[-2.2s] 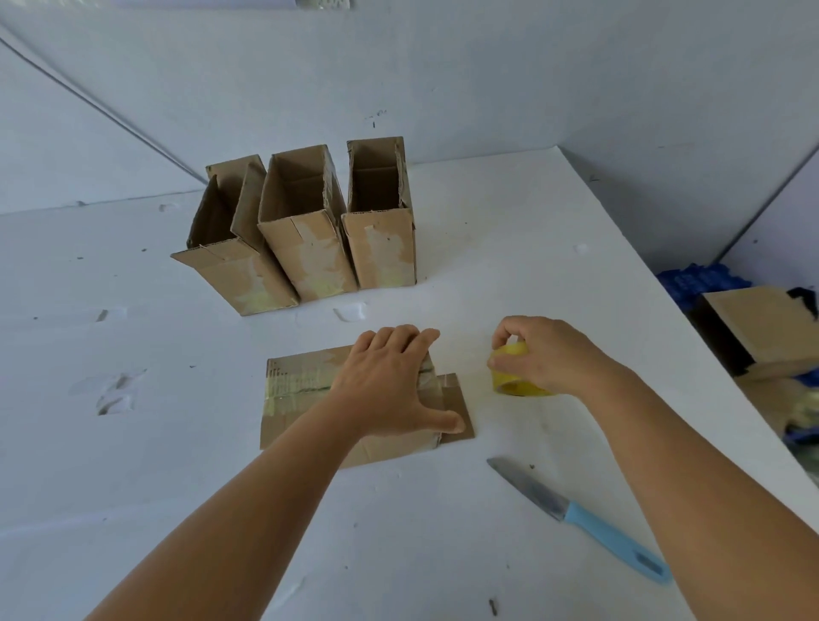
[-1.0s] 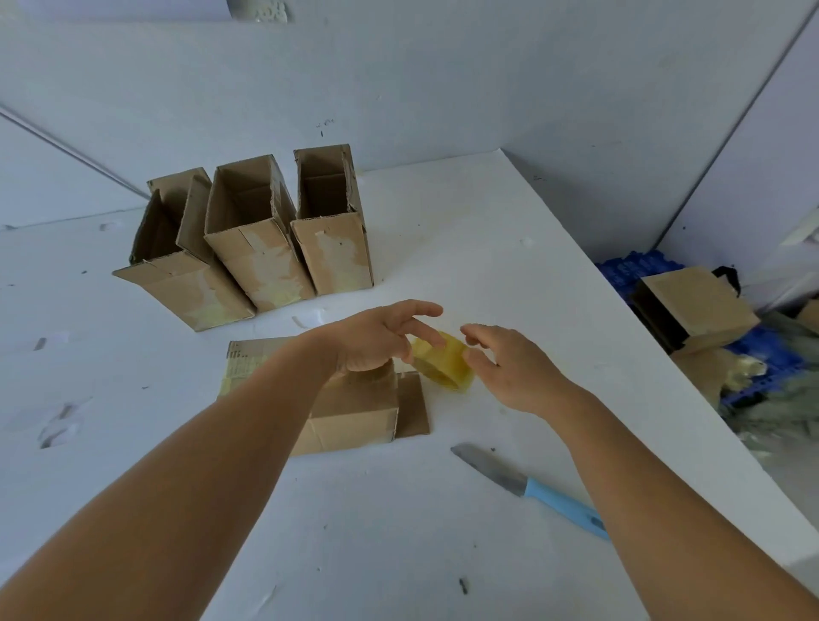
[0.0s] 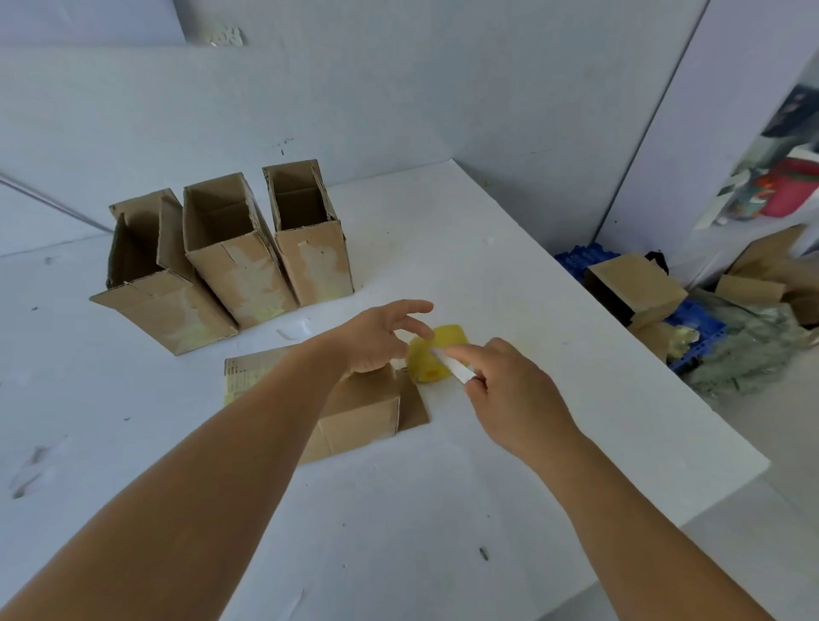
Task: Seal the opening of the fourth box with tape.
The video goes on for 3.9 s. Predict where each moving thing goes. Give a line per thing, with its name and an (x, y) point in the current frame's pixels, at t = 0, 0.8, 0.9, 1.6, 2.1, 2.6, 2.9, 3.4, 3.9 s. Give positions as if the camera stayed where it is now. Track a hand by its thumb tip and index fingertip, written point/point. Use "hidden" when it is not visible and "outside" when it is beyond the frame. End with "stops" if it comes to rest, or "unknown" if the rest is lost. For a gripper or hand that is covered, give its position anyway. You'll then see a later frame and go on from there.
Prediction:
small brown cardboard box: (322, 403) (320, 397) (322, 397) (325, 396) (326, 389) (322, 388) (322, 387) (310, 394) (297, 406)
yellow tape roll: (438, 355) (426, 358) (426, 361) (430, 369) (474, 333) (502, 361) stops
knife with blue handle: (471, 379) (464, 437) (462, 438) (503, 425) stops
left hand: (399, 351)/(433, 307) (398, 345)/(418, 289) (399, 346)/(420, 290) (402, 349)/(425, 292) (412, 356)/(438, 294) (408, 326)/(422, 286) (409, 325)/(426, 286) (351, 373)/(340, 355) (324, 392)/(320, 346)
right hand: (473, 371)/(437, 340) (464, 424)/(447, 415) (464, 425)/(461, 407) (434, 347)/(443, 336) (472, 323)/(470, 309) (451, 339)/(453, 337) (415, 340)/(419, 360) (393, 364)/(401, 388) (373, 369)/(374, 348)

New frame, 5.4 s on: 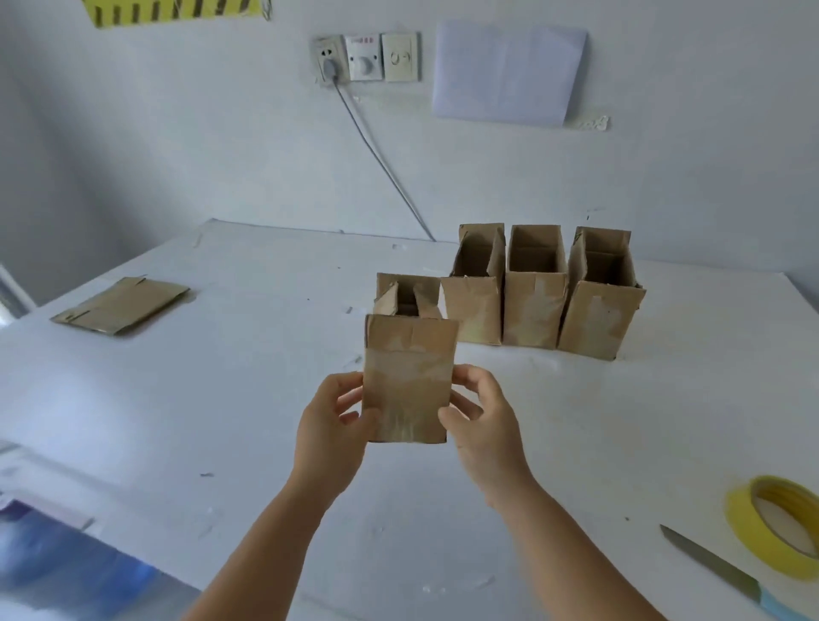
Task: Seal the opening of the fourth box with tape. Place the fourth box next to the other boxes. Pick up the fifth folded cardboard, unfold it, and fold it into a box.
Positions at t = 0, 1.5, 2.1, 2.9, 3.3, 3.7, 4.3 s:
small brown cardboard box: (409, 365) (435, 284) (427, 285) stops
left hand: (371, 412)/(374, 384) (398, 328)/(396, 294) (344, 379)/(355, 338) (75, 453)/(81, 405) outside outside (49, 315)/(57, 301)
right hand: (444, 409)/(445, 373) (418, 327)/(447, 306) (383, 390)/(400, 354) (140, 435)/(158, 394) (32, 410)/(63, 371) (42, 371)/(69, 344) (96, 324)/(130, 305)

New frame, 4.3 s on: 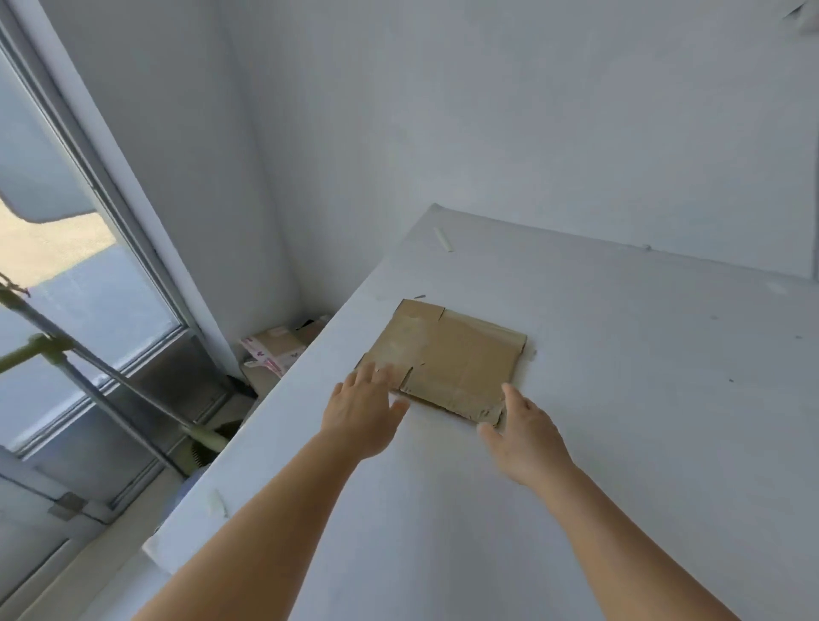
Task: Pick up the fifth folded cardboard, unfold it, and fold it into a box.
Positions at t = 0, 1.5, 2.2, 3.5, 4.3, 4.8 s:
foldable brown cardboard box: (443, 361) outside outside outside hidden hidden
left hand: (405, 393)/(392, 360) outside outside outside unknown
right hand: (482, 418)/(505, 379) outside unknown

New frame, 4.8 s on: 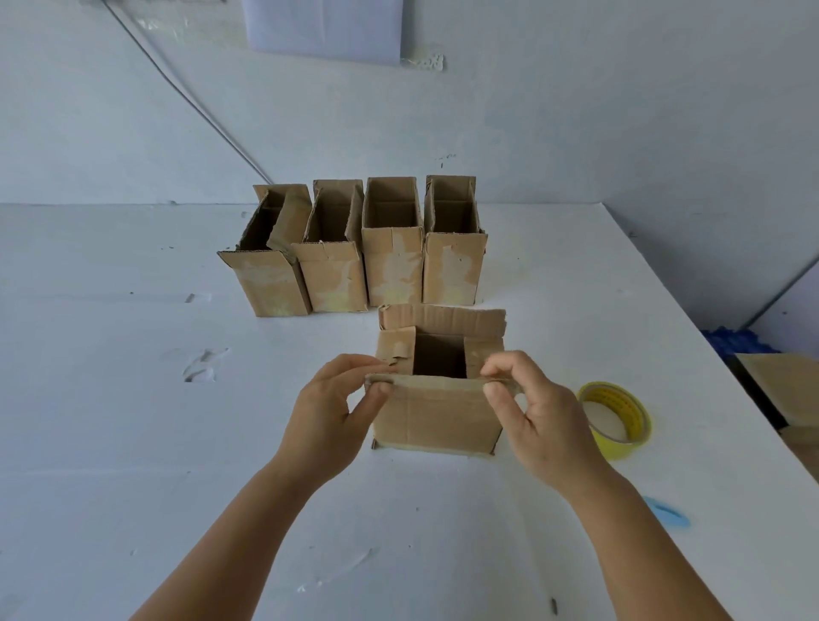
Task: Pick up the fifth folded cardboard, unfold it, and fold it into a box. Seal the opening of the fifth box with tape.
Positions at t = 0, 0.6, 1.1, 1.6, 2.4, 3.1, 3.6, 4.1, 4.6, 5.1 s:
yellow tape roll: (612, 420) (612, 420) (612, 420) (605, 417) (484, 305) (473, 307) (458, 320) (449, 317) (448, 322) (444, 322)
left hand: (385, 378)/(398, 371) (405, 357)/(415, 340) (468, 388)/(476, 333) (467, 393)/(472, 339) (455, 367)/(435, 326) (423, 311)/(433, 325) (402, 318)/(408, 336) (371, 329)/(372, 347) (370, 353)/(373, 362) (383, 359)/(369, 371)
right hand: (487, 381)/(484, 378) (486, 363)/(474, 344) (541, 373)/(536, 333) (611, 443)/(585, 413) (458, 348)/(474, 345) (449, 355)/(465, 346) (479, 321)/(480, 308) (473, 315)/(478, 290) (467, 316)/(474, 289) (463, 318)/(470, 290)

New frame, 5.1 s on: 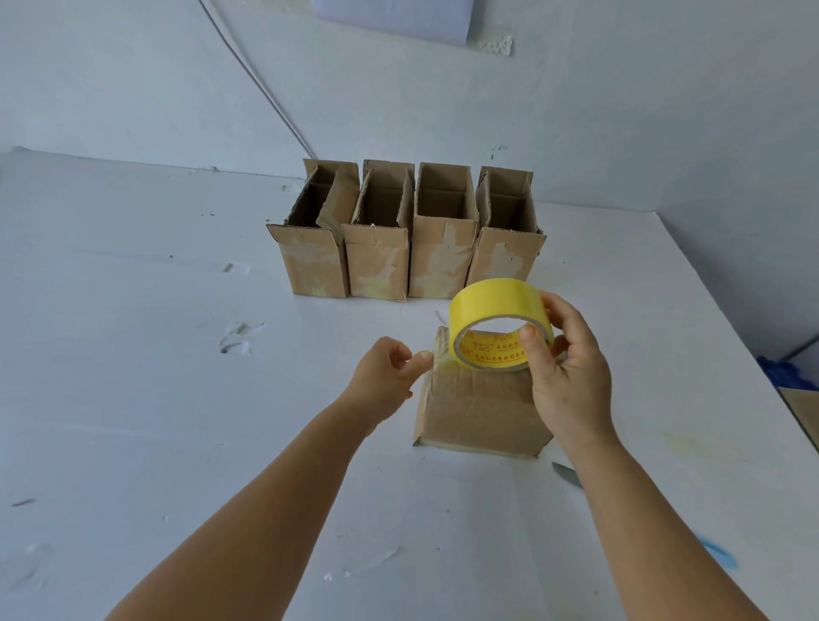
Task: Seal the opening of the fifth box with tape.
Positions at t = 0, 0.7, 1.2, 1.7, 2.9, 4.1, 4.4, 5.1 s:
foldable brown cardboard box: (484, 399) (482, 398) (484, 387) (487, 387) (475, 392) (457, 412) (458, 413) (462, 418)
yellow tape roll: (499, 324) (500, 320) (628, 349) (618, 395) (647, 413) (602, 402) (587, 405) (579, 399)
knife with blue handle: (571, 476) (571, 476) (571, 476) (571, 476) (571, 476) (659, 509) (679, 504) (759, 446)
left hand: (428, 354)/(411, 365) (498, 404)/(470, 304) (478, 408)/(462, 301) (479, 405)/(467, 304) (570, 429)/(589, 339) (545, 358)/(597, 333) (545, 361)/(597, 335) (549, 366)/(598, 325)
right hand: (531, 324)/(534, 294) (516, 316)/(529, 289) (592, 298)/(584, 300) (576, 344)/(570, 352) (611, 378)/(615, 388) (603, 492)/(593, 470) (625, 471)/(609, 480) (614, 387)/(586, 367)

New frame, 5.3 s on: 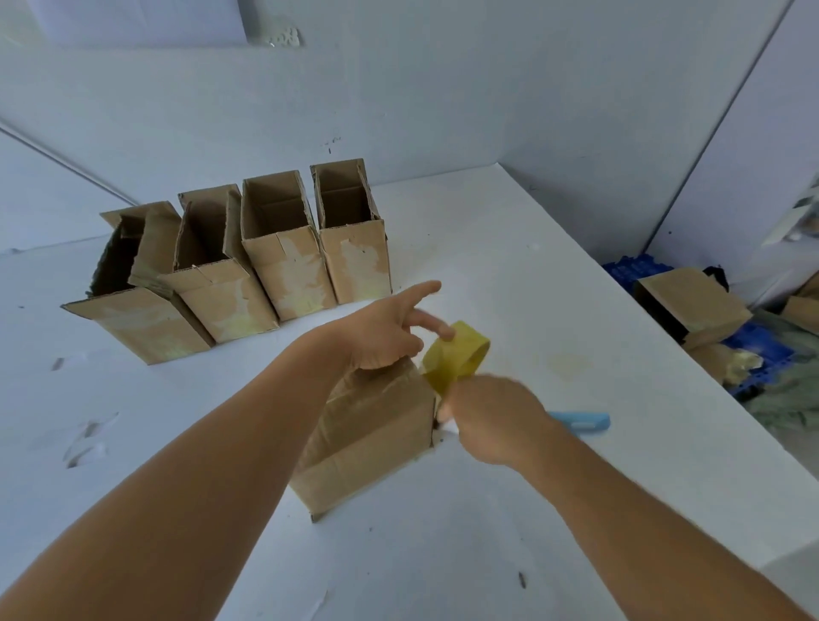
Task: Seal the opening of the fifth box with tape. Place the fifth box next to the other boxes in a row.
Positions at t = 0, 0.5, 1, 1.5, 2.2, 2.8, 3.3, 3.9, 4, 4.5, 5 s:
foldable brown cardboard box: (365, 433) (365, 435) (364, 436) (369, 436) (367, 437) (359, 428) (353, 436) (340, 447) (345, 444) (344, 442) (168, 444)
yellow tape roll: (456, 357) (458, 370) (459, 374) (475, 369) (538, 369) (533, 381) stops
knife with blue handle: (531, 423) (544, 457) stops
left hand: (415, 345)/(442, 284) (418, 348)/(447, 292) (422, 350)/(450, 292) (425, 353)/(453, 292) (436, 355)/(437, 273) (415, 331)/(384, 316) (380, 352)/(377, 342) (330, 460)/(300, 387) (334, 452)/(272, 395) (326, 459)/(285, 426) (83, 510)/(118, 453)
right hand: (463, 411)/(442, 409) (484, 406)/(493, 398) (457, 358)/(468, 343) (484, 346)/(483, 346) (513, 383)/(496, 382) (407, 369)/(414, 372) (404, 394)/(427, 403) (404, 380)/(414, 418) (404, 377)/(422, 419) (402, 375)/(391, 402) (213, 450)/(226, 422)

